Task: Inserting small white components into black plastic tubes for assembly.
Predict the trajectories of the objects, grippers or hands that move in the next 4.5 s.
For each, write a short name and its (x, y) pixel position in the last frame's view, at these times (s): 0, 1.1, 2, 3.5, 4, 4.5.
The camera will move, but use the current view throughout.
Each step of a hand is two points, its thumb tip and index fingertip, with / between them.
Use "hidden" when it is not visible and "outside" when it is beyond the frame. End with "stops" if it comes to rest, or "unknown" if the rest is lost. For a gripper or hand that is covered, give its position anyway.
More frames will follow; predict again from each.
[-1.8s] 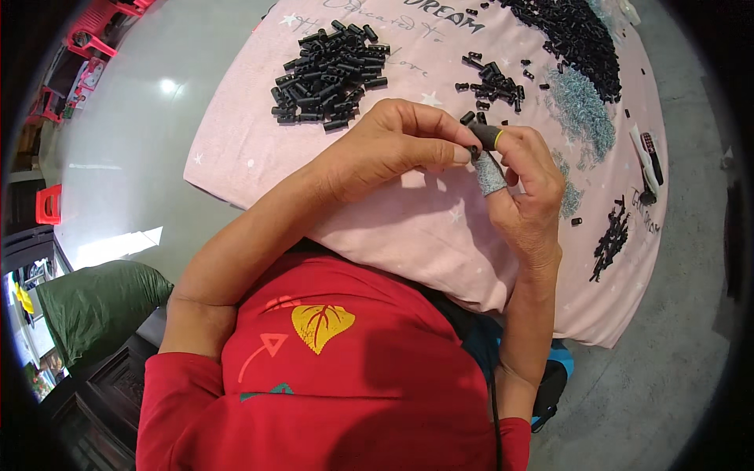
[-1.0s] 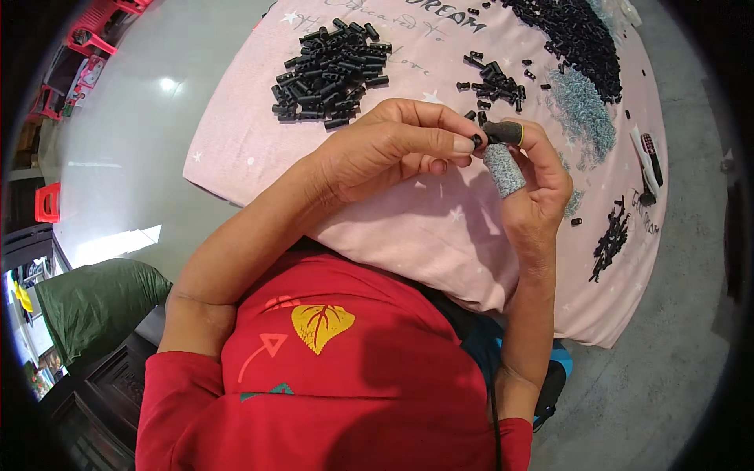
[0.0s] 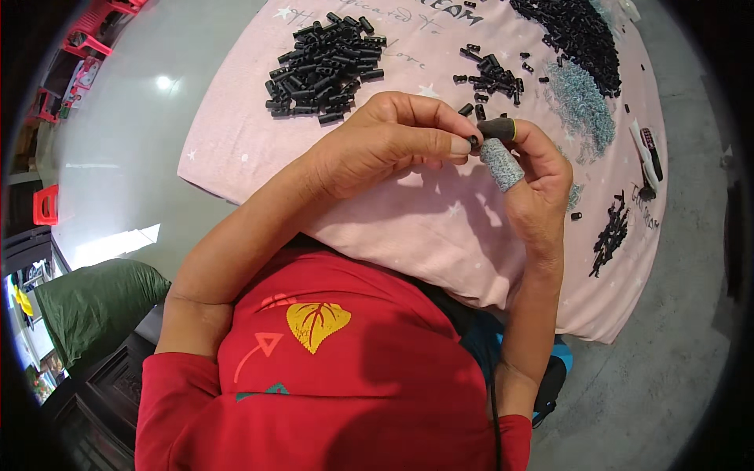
left hand: (461, 146)/(472, 141) (463, 156)/(470, 147) (460, 142)/(465, 138) (467, 150)/(471, 169) (471, 152)/(468, 170) (298, 92)/(297, 66)
right hand: (487, 148)/(484, 125) (492, 160)/(492, 138) (482, 151)/(482, 124) (480, 162)/(484, 138) (475, 161)/(477, 129) (465, 151)/(468, 138)

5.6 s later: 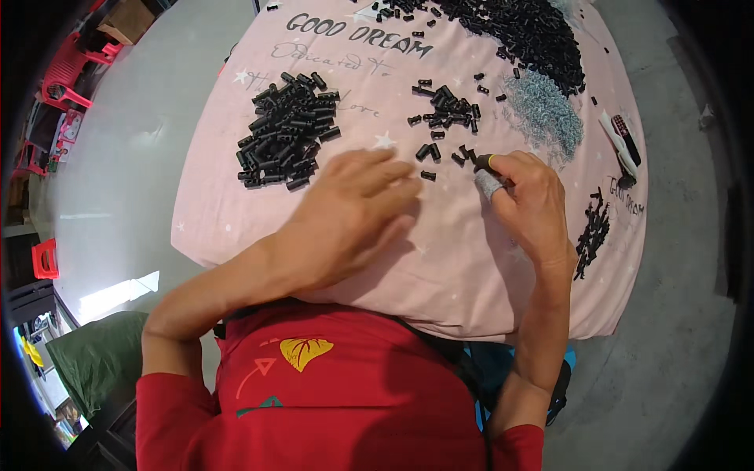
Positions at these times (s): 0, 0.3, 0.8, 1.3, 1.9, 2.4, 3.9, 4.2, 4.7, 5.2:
black plastic tube: (423, 152) (423, 152) (422, 148) (430, 159) (440, 173) (442, 178) (432, 179) (434, 182) (428, 182) (437, 176)
left hand: (383, 213)/(396, 172) (413, 206)/(434, 175) (408, 179)/(425, 155) (429, 165)/(440, 146) (431, 181)/(440, 166) (433, 185)/(441, 172) (424, 190)/(433, 178) (425, 192)/(434, 179) (423, 190)/(428, 180) (427, 186)/(433, 175)
right hand: (495, 181)/(493, 169) (495, 177)/(492, 168) (473, 184)/(480, 174) (484, 179)/(477, 162) (461, 185)/(455, 162) (459, 184)/(454, 160) (453, 187)/(452, 170) (457, 188)/(452, 172) (453, 191)/(444, 173) (451, 181)/(447, 161)

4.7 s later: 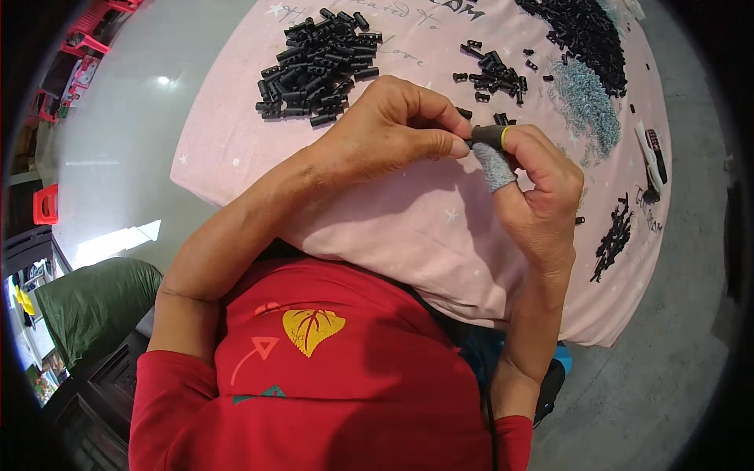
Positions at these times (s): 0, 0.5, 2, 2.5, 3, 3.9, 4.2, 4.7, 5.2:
black plastic tube: (468, 142) (480, 136) (483, 145) hidden hidden hidden hidden hidden hidden
left hand: (461, 149)/(467, 141) (470, 143)/(476, 134) (475, 141)/(483, 150) (479, 144)/(480, 161) (303, 70)/(302, 46) (473, 129)/(483, 113) (464, 125)/(471, 110) (455, 123)/(461, 106) (457, 126)/(461, 105)
right hand: (494, 157)/(488, 134) (494, 144)/(494, 121) (483, 153)/(490, 129) (483, 156)/(485, 123) (500, 139)/(500, 121) (551, 155)/(552, 138) (561, 162)/(564, 150) (561, 163)/(560, 148) (542, 172)/(538, 154)

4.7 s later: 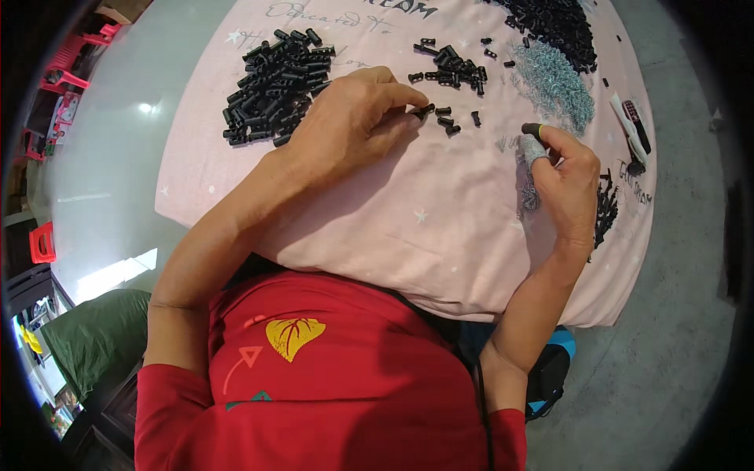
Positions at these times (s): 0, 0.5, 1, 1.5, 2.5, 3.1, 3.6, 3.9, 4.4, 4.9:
black plastic tube: (416, 114) (416, 118) (416, 121) hidden hidden (411, 119) (439, 120) (441, 120) (445, 120) (452, 128)
left hand: (415, 124)/(421, 106) (418, 126)/(421, 105) (414, 114)/(417, 97) (455, 141)/(453, 135) (439, 112)/(431, 118) (409, 121)/(409, 104) (430, 122)/(440, 110) (429, 105)/(439, 106) (436, 111)/(445, 106) (442, 129)/(453, 123)
right hand: (532, 148)/(530, 133) (513, 160)/(507, 142) (499, 148)/(488, 125) (481, 149)/(469, 121) (503, 135)/(506, 115) (472, 129)/(473, 113) (467, 135)/(466, 116) (469, 135)/(469, 114) (463, 138)/(466, 120) (479, 143)/(470, 117)

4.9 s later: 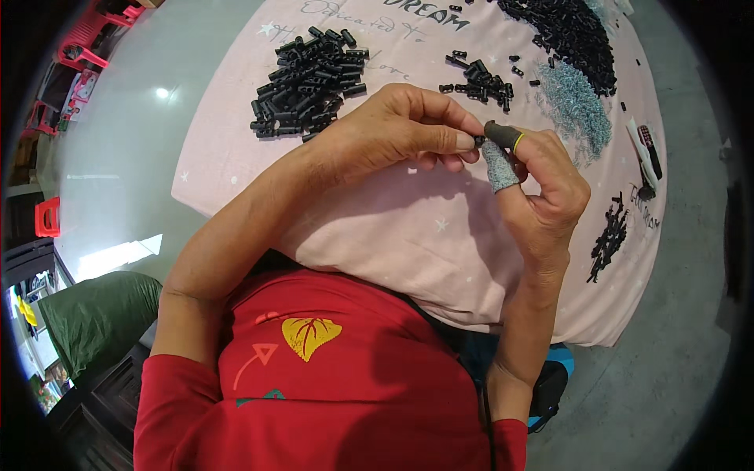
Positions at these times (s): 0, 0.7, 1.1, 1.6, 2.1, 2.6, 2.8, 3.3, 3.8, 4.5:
black plastic tube: (478, 141) (446, 78) (446, 90) (462, 109) (466, 113) (471, 124) (474, 127) (478, 135) stops
left hand: (469, 142)/(478, 136) (438, 72)/(455, 86) (441, 88)/(452, 97) (455, 109)/(464, 112) (460, 108)/(472, 121) (467, 115)/(479, 138) (469, 119)/(478, 140) (471, 127)/(482, 146) (475, 147)/(478, 158) (474, 141)/(479, 152)
right hand: (503, 158)/(497, 132) (460, 143)/(455, 126) (468, 138)/(463, 119) (476, 129)/(481, 108) (495, 135)/(495, 110) (502, 143)/(504, 116) (498, 143)/(500, 120) (498, 147)/(500, 127) (502, 160)/(491, 139) (498, 155)/(493, 131)

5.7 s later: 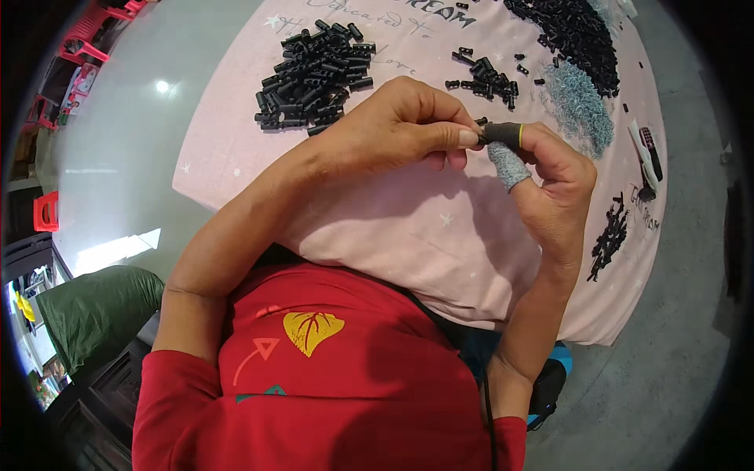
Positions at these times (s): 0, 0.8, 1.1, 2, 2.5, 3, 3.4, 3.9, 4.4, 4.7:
left hand: (475, 138)/(478, 148) (475, 126)/(486, 133) (474, 124)/(487, 128) (468, 142)/(470, 145) (474, 123)/(484, 130) (472, 133)/(484, 133) (470, 134)/(480, 132) (469, 138)/(480, 135) (467, 143)/(471, 141) (466, 144)/(467, 143)
right hand: (502, 152)/(496, 129) (501, 139)/(499, 113) (505, 139)/(504, 113) (501, 150)/(488, 130) (501, 140)/(498, 111) (494, 138)/(492, 110) (499, 142)/(499, 122) (505, 150)/(502, 130) (500, 150)/(493, 134) (489, 144)/(486, 126)

